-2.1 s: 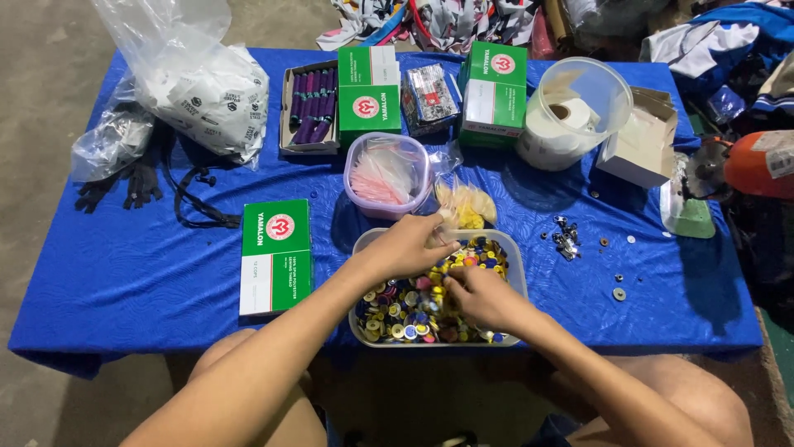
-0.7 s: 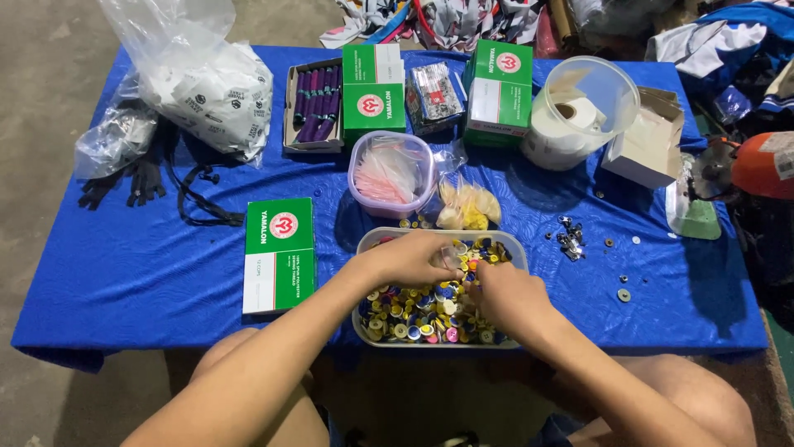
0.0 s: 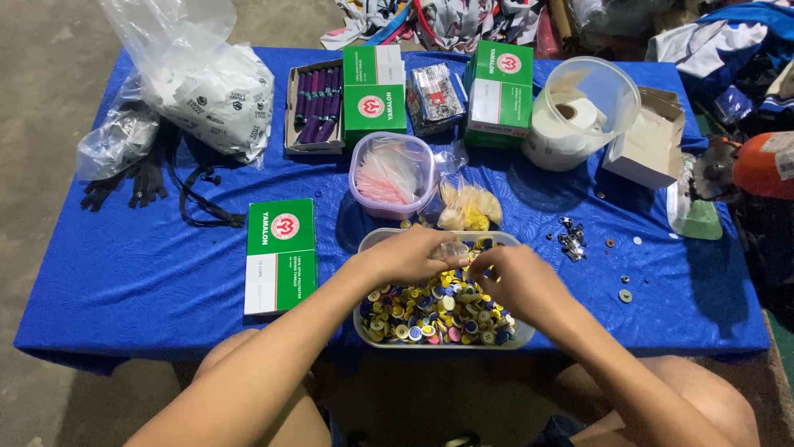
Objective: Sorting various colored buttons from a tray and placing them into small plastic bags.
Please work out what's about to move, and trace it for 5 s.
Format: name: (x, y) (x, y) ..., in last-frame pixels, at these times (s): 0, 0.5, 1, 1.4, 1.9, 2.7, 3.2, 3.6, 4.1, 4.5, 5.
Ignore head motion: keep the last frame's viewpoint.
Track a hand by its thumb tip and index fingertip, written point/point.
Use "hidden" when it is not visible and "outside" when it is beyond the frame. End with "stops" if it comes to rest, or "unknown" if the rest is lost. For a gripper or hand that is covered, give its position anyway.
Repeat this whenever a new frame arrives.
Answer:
small clear plastic bag of pale buttons: (452, 251) (453, 259) (454, 253) (450, 256) (458, 257) (449, 234) (446, 235) (446, 253) (448, 257) (436, 250) (432, 249)
left hand: (466, 266)/(452, 258) (458, 279)/(466, 260) (459, 265)/(460, 251) (456, 274)/(459, 255) (460, 274)/(468, 260) (471, 253)/(460, 243) (454, 244)/(446, 236) (453, 271)/(450, 268) (456, 272)/(444, 281) (445, 274)/(442, 252) (427, 272)/(429, 250)
right hand: (479, 280)/(470, 280) (464, 265)/(463, 265) (479, 305)/(473, 290) (480, 258)/(482, 255) (470, 261)/(472, 259) (474, 271)/(478, 257) (428, 293)/(420, 284) (492, 326)/(482, 285) (462, 302)/(474, 270) (446, 297)/(449, 270) (441, 290)/(446, 273)

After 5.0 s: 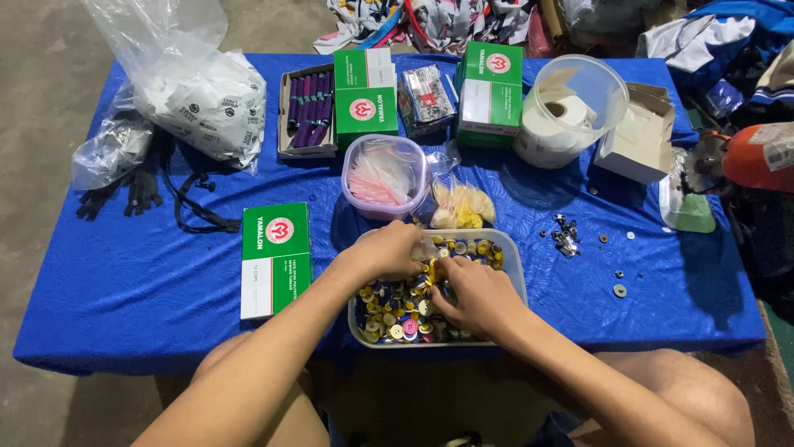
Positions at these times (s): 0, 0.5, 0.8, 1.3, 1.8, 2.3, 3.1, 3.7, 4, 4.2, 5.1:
small clear plastic bag of pale buttons: (426, 248) (417, 241) (424, 241) (429, 242) (441, 246) (436, 227) (431, 238) (429, 240) (439, 242) (440, 249) (440, 228)
left hand: (421, 271)/(422, 250) (419, 265)/(421, 243) (425, 257)/(431, 243) (439, 256)/(428, 243) (441, 265)/(451, 247) (452, 236)/(447, 233) (452, 250)/(450, 233) (449, 262)/(448, 233) (443, 264)/(457, 243) (445, 266)/(469, 245) (456, 225)/(463, 238)
right hand: (435, 288)/(440, 271) (459, 260)/(453, 252) (460, 264)/(455, 250) (447, 261)/(449, 254) (444, 249)/(449, 239) (472, 259)/(467, 254) (483, 271)/(478, 265) (469, 262)/(471, 252) (459, 245)/(460, 235) (447, 252)/(453, 242) (493, 286)/(494, 281)

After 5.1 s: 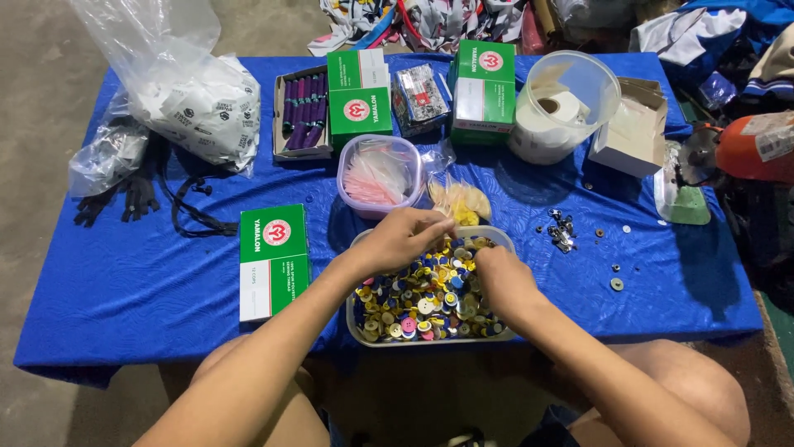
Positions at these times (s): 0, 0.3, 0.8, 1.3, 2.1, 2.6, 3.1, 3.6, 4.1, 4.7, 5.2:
small clear plastic bag of pale buttons: (434, 226) (433, 224) (435, 237) (437, 245) (442, 241) (436, 217) (430, 219) (436, 227) (437, 228) (441, 239) (442, 238)
left hand: (451, 222)/(458, 236) (453, 231)/(454, 228) (448, 261)/(456, 238) (450, 267)/(458, 249) (460, 237)/(460, 230) (447, 222)/(452, 217) (445, 221)/(451, 217) (459, 250)/(454, 229) (455, 250)/(451, 224) (459, 261)/(461, 235) (457, 259)/(458, 244)
right hand: (490, 283)/(491, 278) (480, 271)/(482, 270) (458, 238)/(457, 225) (446, 243)/(428, 241) (457, 227)/(460, 221) (482, 277)/(478, 267) (471, 266)/(470, 263) (475, 231)/(467, 225) (475, 236)/(472, 222) (453, 238)/(450, 229) (457, 236)/(458, 247)

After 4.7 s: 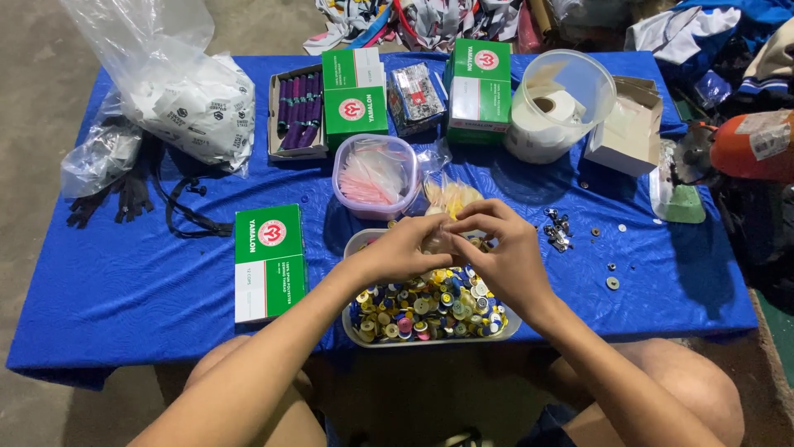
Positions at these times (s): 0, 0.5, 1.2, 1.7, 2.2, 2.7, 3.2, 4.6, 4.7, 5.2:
small clear plastic bag of pale buttons: (437, 240) (442, 239) (444, 230) (499, 162) (435, 171) (436, 174) (436, 167) stops
small clear zip bag: hidden hidden hidden hidden hidden hidden hidden (433, 169) (434, 168) (409, 218)
left hand: (455, 262)/(457, 235) (454, 260)/(454, 245) (462, 248)/(460, 236) (405, 189)/(395, 173) (398, 201)/(390, 188) (384, 199)/(383, 187) (397, 193)/(396, 172) (454, 211)/(452, 207) (448, 218)/(444, 210) (419, 177)/(453, 181)
right hand: (450, 239)/(446, 230) (453, 237)/(454, 248) (454, 235)/(453, 227) (490, 161)/(495, 143) (436, 175)/(430, 163) (433, 172)/(428, 160) (409, 284)/(417, 285) (443, 208)/(441, 201) (444, 206)/(443, 201) (414, 240)/(417, 234)

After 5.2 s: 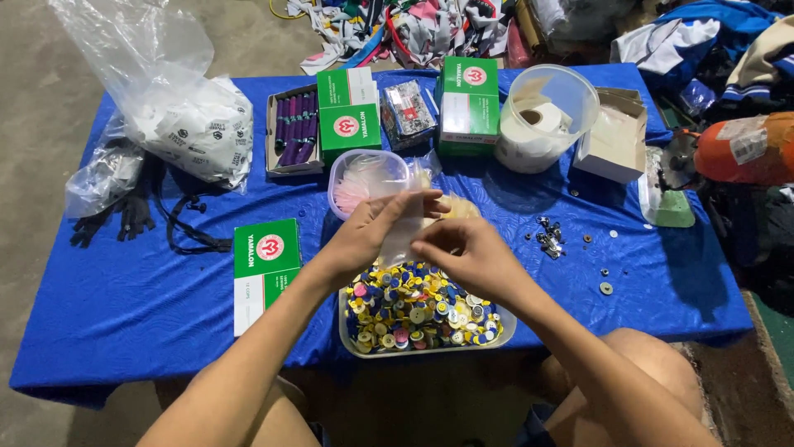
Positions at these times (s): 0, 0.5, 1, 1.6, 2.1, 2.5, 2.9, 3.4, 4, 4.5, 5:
small clear zip bag: (402, 228) (417, 242) (423, 242) (445, 259) (417, 261) (421, 242) (424, 243) (402, 233) (398, 256) stops
left hand: (409, 189)/(444, 192) (416, 210)/(419, 260) (422, 208)/(430, 265) (431, 228)/(436, 221) (427, 223)/(446, 217) (421, 218)/(448, 236) (437, 244)/(454, 220) (418, 249)/(417, 228) (415, 275)/(416, 247) (416, 269)/(413, 247) (411, 267)/(409, 247)
right hand: (407, 249)/(410, 243) (434, 240)/(432, 234) (438, 240)/(437, 237) (436, 237)/(436, 227) (437, 237)/(429, 224) (434, 238)/(425, 227) (431, 245)/(414, 228) (448, 224)/(445, 215) (437, 272)/(437, 267) (432, 272)/(432, 268) (424, 279)/(420, 268)

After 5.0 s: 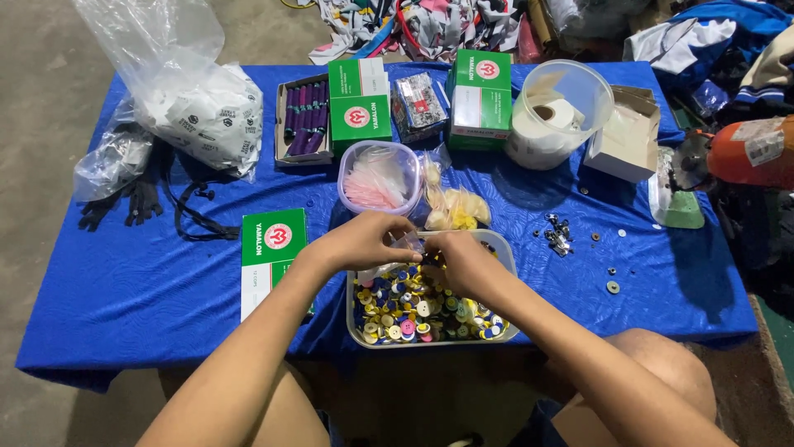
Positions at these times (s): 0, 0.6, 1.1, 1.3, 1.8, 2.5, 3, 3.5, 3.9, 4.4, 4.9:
small clear zip bag: (402, 245) (400, 245) (408, 255) (409, 255) (407, 257) (406, 258) (405, 230) (397, 223) (401, 230) (405, 239) (409, 241)
left hand: (418, 259)/(415, 239) (416, 261)/(414, 240) (430, 277)/(434, 240) (431, 275)/(435, 237) (430, 276)/(434, 236) (430, 272)/(434, 235) (413, 212)/(425, 208) (422, 230)/(412, 221) (413, 257)/(409, 230) (403, 264)/(405, 242) (410, 258)/(408, 244)
right hand: (430, 272)/(425, 261) (430, 251)/(426, 244) (442, 245)/(432, 231) (440, 247)/(429, 231) (443, 250)/(428, 235) (445, 247)/(426, 231) (442, 226)/(442, 218) (423, 253)/(419, 246) (440, 251)/(436, 244) (441, 260)/(441, 255) (439, 256)/(439, 250)

